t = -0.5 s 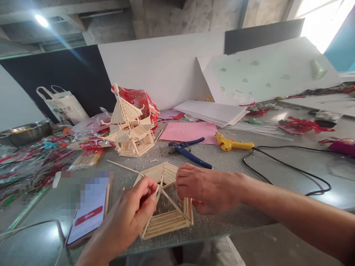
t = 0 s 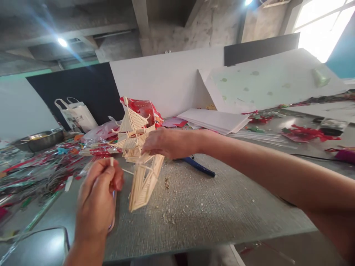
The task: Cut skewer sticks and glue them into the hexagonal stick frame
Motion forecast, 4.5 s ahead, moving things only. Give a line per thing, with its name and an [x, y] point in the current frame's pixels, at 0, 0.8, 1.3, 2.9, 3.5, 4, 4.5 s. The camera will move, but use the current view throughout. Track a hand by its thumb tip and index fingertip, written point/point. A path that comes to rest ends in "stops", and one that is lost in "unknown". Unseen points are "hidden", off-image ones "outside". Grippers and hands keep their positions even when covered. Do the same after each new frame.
hexagonal stick frame: [145, 180] [165, 208] [163, 201] [165, 201] [165, 201] [165, 201] [169, 202]
yellow glue gun: [230, 152] [230, 152] [230, 152] [225, 151] [219, 152] stops
short cut skewer piece: [112, 163] [126, 216] [140, 215] [135, 214] [134, 217] [141, 224] [149, 231]
left hand: [116, 167]/[119, 168] [125, 225]/[127, 217] [136, 222]/[141, 214] [132, 223]/[136, 213] [130, 228]/[132, 220] [133, 212]/[136, 204] [146, 240]/[151, 232]
right hand: [152, 155]/[153, 161] [140, 189]/[137, 191] [150, 213]/[150, 211] [218, 147]/[222, 152] [191, 187]/[177, 184] [179, 235]/[186, 237] [194, 225]/[184, 218]

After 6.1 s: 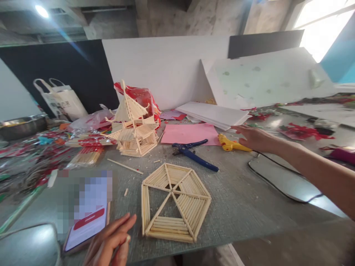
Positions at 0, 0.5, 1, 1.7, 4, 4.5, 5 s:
yellow glue gun: [231, 145] [224, 145] [207, 146] [178, 218] hidden [234, 143] [234, 137]
short cut skewer piece: hidden hidden [136, 231] [134, 231] hidden [137, 214] [138, 213]

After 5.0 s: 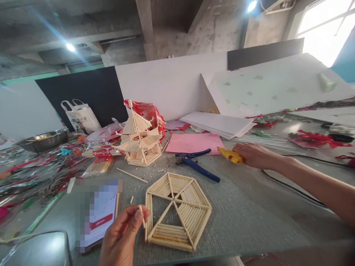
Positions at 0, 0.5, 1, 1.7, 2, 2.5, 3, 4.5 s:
yellow glue gun: [221, 145] [212, 137] [219, 151] [215, 172] [214, 173] [213, 173] [212, 173] [209, 184]
short cut skewer piece: [142, 216] [162, 198] [177, 156] [182, 163] [181, 163] [181, 164] [181, 163] [175, 161]
left hand: [141, 211]/[144, 212] [164, 195]/[163, 192] [179, 153]/[178, 156] [180, 165]/[180, 165] [179, 165]/[179, 165] [179, 166]/[179, 166] [179, 165]/[178, 165] [170, 158]/[170, 159]

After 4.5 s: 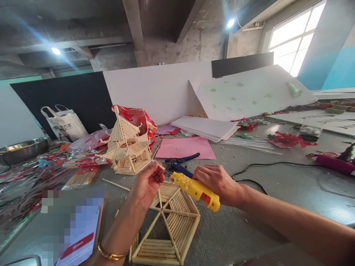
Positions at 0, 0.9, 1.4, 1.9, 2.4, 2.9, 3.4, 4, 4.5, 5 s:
yellow glue gun: [195, 190] [196, 190] [173, 74] [193, 127] [205, 160] [205, 163] [205, 163] [204, 164] stops
short cut skewer piece: [161, 168] [163, 169] [154, 168] [166, 230] [164, 230] [164, 234] stops
left hand: [156, 164]/[157, 166] [157, 164]/[157, 166] [153, 166]/[152, 168] [166, 227]/[170, 230] [163, 231]/[170, 233] [161, 231]/[168, 239] [160, 234]/[166, 240] stops
right hand: [196, 184]/[197, 186] [196, 184]/[197, 186] [187, 72]/[195, 74] unknown

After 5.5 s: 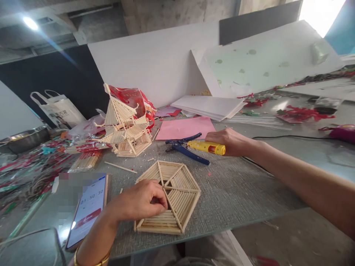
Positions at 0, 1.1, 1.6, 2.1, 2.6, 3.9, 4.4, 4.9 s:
yellow glue gun: [207, 147] [207, 147] [208, 146] [208, 146] [209, 145] [210, 141] stops

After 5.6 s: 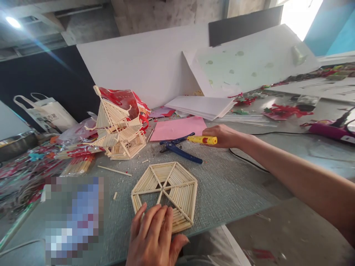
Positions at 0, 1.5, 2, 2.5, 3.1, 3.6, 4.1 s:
yellow glue gun: [202, 140] [204, 132] [203, 135] [208, 140] [215, 138] [221, 136] [221, 136]
wooden skewer: [150, 135] [150, 135] [150, 135] [150, 135] [150, 135] [148, 137] [156, 152]
left hand: [179, 238]/[172, 212] [140, 181]/[139, 168] [123, 171]/[129, 171] [130, 163]/[134, 166] [114, 162]/[116, 151] unknown
right hand: [203, 144]/[208, 142] [203, 135]/[206, 133] [207, 139]/[208, 137] [216, 143]/[207, 138] [161, 130]/[161, 131] [150, 133]/[150, 133] [168, 149]/[172, 154]

